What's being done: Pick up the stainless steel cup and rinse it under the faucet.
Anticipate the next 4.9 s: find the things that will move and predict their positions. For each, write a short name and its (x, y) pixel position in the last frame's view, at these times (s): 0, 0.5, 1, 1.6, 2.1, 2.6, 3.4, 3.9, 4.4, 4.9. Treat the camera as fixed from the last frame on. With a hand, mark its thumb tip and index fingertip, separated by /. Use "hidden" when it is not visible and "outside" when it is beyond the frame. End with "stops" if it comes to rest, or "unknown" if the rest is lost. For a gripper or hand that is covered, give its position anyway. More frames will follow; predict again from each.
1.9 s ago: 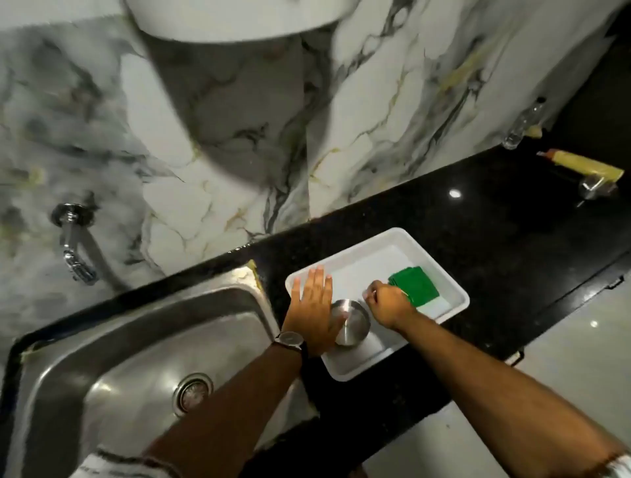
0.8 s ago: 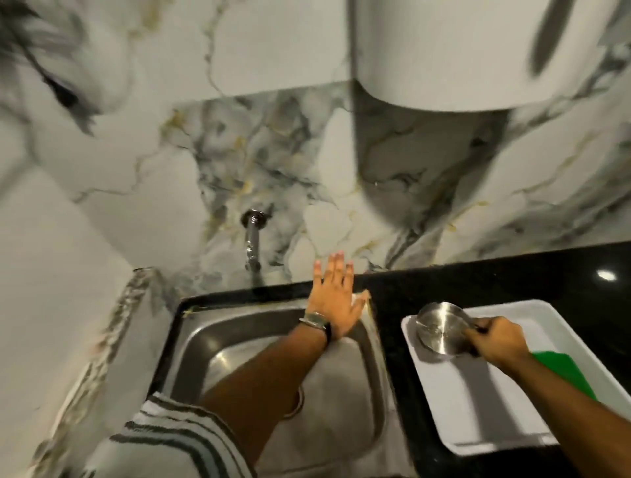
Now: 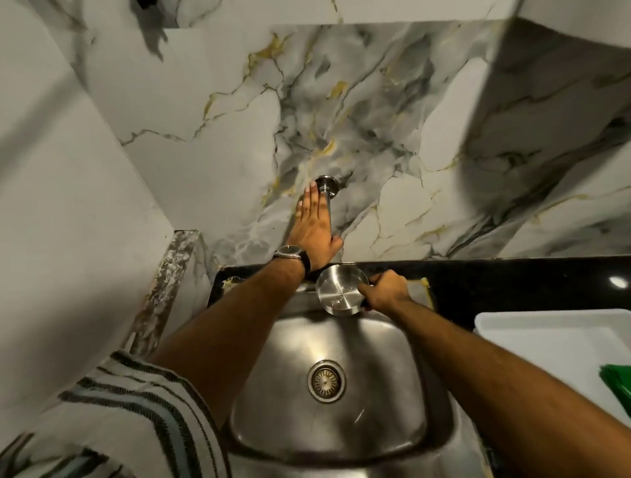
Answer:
stainless steel cup: (342, 289) (329, 281) (329, 280) (339, 300) (347, 310) (345, 310) (361, 276) (356, 256) (359, 302) (368, 305)
left hand: (342, 238)/(319, 190) (338, 241)/(324, 191) (340, 238)/(329, 191) (340, 233)/(322, 193) (343, 236)/(324, 194) (344, 237)/(324, 195) (343, 236)/(327, 196) (328, 249)/(327, 195) (344, 237)/(327, 195) (346, 235)/(321, 193)
right hand: (359, 288)/(365, 294) (347, 283)/(351, 287) (347, 281)/(351, 284) (357, 298)/(361, 306) (367, 311)/(370, 319) (366, 317)/(364, 326) (382, 290)/(389, 255) (393, 262)/(391, 235) (380, 298)/(382, 310) (389, 311)/(387, 318)

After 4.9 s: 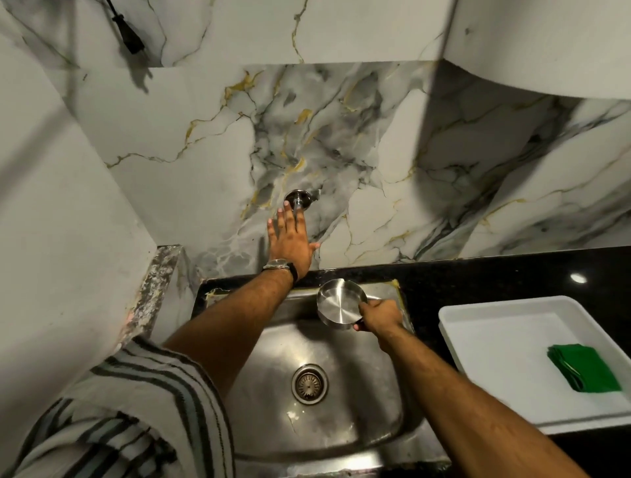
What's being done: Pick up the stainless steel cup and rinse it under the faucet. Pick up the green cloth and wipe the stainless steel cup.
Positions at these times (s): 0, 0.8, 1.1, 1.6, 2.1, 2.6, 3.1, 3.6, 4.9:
stainless steel cup: (341, 303) (416, 316) (436, 324) (411, 315) (351, 315) (327, 306) (340, 293) (350, 323) (367, 346)
green cloth: (584, 368) (584, 368) (566, 359) (583, 353) (405, 300) (324, 314) (332, 295) (349, 297) (360, 310)
left hand: (319, 241)/(294, 205) (406, 303)/(402, 314) (425, 311)/(425, 328) (396, 299)/(398, 313) (331, 293)/(341, 304) (318, 283)/(325, 301) (334, 270)/(317, 298) (340, 274)/(341, 311) (373, 285)/(387, 310)
right hand: (360, 308)/(359, 314) (514, 321)/(521, 318) (573, 368)/(605, 360) (600, 359)/(614, 372) (412, 300)/(407, 296) (333, 334)/(321, 314) (344, 321)/(343, 287) (355, 311)/(357, 297) (369, 320)/(360, 318)

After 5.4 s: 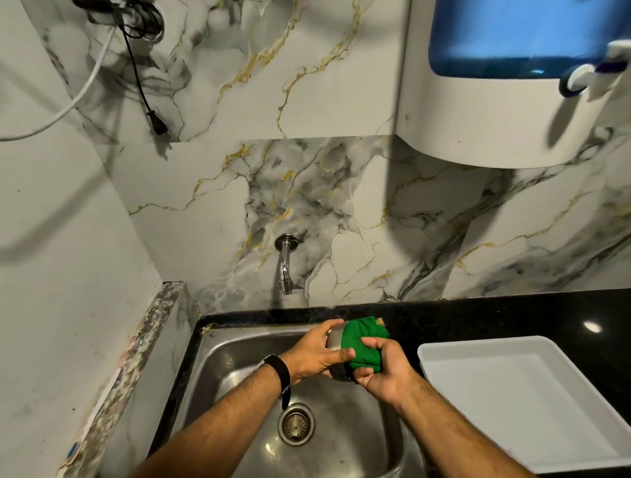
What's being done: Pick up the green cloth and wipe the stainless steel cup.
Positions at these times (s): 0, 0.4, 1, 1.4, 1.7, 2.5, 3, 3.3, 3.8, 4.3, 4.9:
stainless steel cup: (341, 351) (348, 357) (334, 345) (339, 327) (344, 324) (339, 333) (337, 326) (347, 333) (337, 333) (343, 327) (321, 337)
green cloth: (365, 343) (372, 345) (347, 325) (356, 357) (368, 319) (361, 329) (366, 329) (355, 370) (364, 316) (358, 366) (429, 378)
left hand: (360, 349)/(348, 324) (352, 364)/(360, 336) (328, 339)/(333, 330) (320, 316)/(327, 303) (318, 325)/(332, 307) (322, 339)/(335, 316) (323, 327)/(330, 315) (337, 328)/(336, 308) (320, 338)/(333, 322) (341, 323)/(329, 314) (322, 335)/(314, 326)
right hand: (359, 345)/(348, 345) (375, 348)/(358, 351) (358, 340)/(346, 306) (360, 359)/(353, 339) (374, 337)/(375, 305) (367, 346)/(364, 316) (368, 343)/(363, 313) (350, 375)/(349, 355) (375, 342)/(370, 303) (365, 370)/(361, 345) (430, 377)/(429, 369)

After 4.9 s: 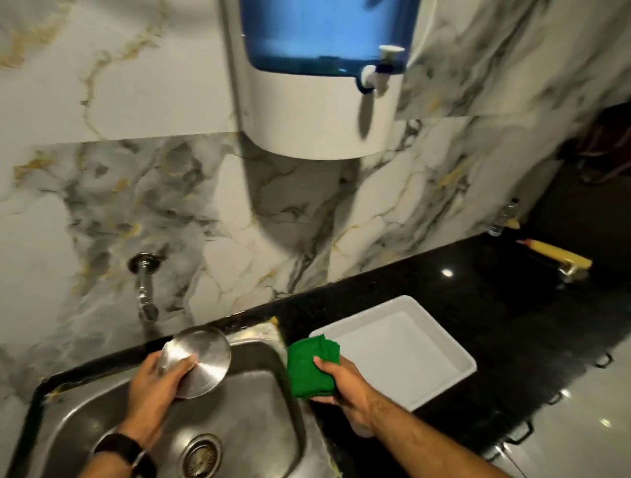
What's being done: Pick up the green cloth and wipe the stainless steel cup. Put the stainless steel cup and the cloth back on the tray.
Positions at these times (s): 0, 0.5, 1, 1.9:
stainless steel cup: (195, 362) (237, 366) (306, 348) (361, 374)
green cloth: (313, 366) (422, 347) stops
left hand: (196, 359)/(186, 351) (237, 352)/(233, 353) (297, 325)/(298, 336) (354, 349)/(351, 352)
right hand: (312, 365)/(312, 357) (429, 342)/(430, 337) (430, 337)/(432, 332) (439, 344)/(438, 337)

